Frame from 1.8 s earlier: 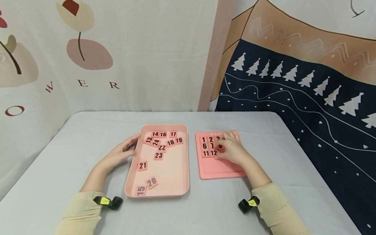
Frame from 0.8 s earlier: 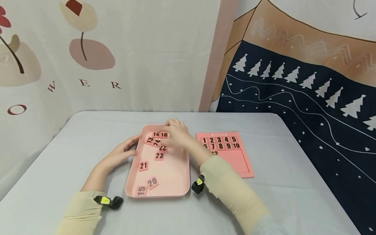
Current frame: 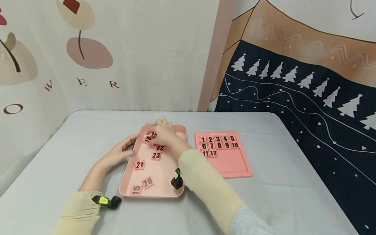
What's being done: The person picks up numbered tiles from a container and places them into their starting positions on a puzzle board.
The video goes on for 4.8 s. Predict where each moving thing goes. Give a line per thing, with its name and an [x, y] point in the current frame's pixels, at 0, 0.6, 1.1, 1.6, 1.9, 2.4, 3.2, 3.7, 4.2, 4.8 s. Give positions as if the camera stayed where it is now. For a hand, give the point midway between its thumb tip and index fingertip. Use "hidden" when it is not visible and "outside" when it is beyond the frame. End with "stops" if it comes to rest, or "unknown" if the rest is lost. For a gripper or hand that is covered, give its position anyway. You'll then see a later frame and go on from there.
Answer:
pink number 13 tile: [147, 139] [148, 139] [148, 137] [152, 126] [170, 125] [199, 135] [222, 149] [221, 153] [221, 153] hidden
right hand: [141, 140] [143, 141] [144, 140] [149, 129] [165, 129] [195, 139] [219, 154] [218, 158] [218, 151] [176, 133]

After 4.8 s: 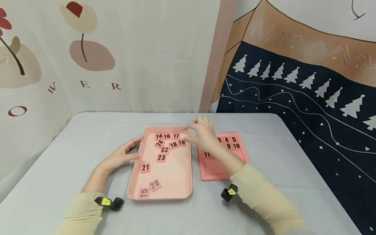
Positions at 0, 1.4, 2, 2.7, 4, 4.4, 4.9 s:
pink number 14 tile: [159, 136] [158, 136] [160, 138] [171, 136] [230, 151] stops
right hand: [178, 134] [155, 137] [156, 138] [169, 136] [227, 153] stops

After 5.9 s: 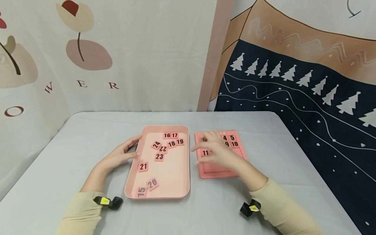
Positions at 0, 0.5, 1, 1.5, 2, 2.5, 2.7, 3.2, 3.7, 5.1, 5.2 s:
pink number 15 tile: [142, 192] [142, 192] [142, 192] [141, 189] [162, 171] [196, 162] [208, 158] [228, 150] [238, 151] stops
right hand: [189, 158] [146, 186] [135, 194] [136, 191] [155, 175] [190, 165] [202, 160] [221, 152] [232, 153] [217, 137] [208, 135]

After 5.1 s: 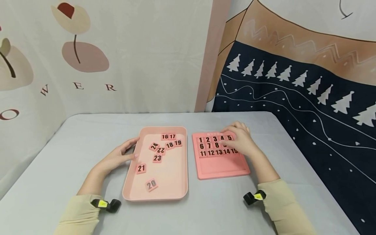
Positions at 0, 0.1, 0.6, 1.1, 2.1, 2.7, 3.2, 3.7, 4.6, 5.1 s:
pink number 16 tile: [164, 136] [164, 136] [164, 136] [165, 136] [166, 134] [180, 140] [201, 155] [205, 160] stops
right hand: [214, 138] [205, 135] [168, 131] [161, 134] [161, 136] [178, 141] [198, 156] [204, 162] [181, 138] [170, 134]

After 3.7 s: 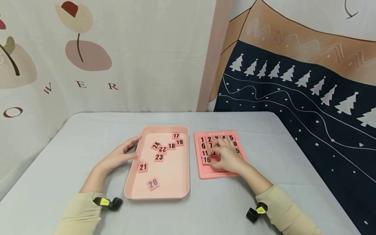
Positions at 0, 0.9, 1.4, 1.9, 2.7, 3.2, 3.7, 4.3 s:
pink number 17 tile: [176, 136] [176, 136] [176, 136] [176, 136] [175, 137] [181, 133] [199, 143] [215, 156]
right hand: [205, 161] [183, 137] [172, 133] [172, 135] [173, 138] [179, 134] [197, 145] [214, 158]

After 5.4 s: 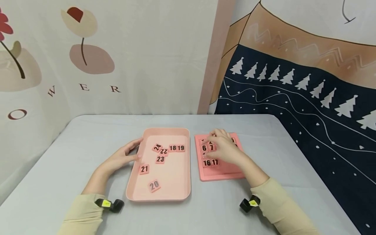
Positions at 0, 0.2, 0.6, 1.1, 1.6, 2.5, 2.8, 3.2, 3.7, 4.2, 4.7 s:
pink number 18 tile: [173, 148] [173, 148] [173, 148] [173, 148] [173, 147] [192, 150] [202, 153] [216, 157] [224, 161] stops
right hand: [198, 151] [185, 147] [168, 149] [167, 150] [168, 148] [187, 153] [197, 156] [211, 160] [219, 163] stops

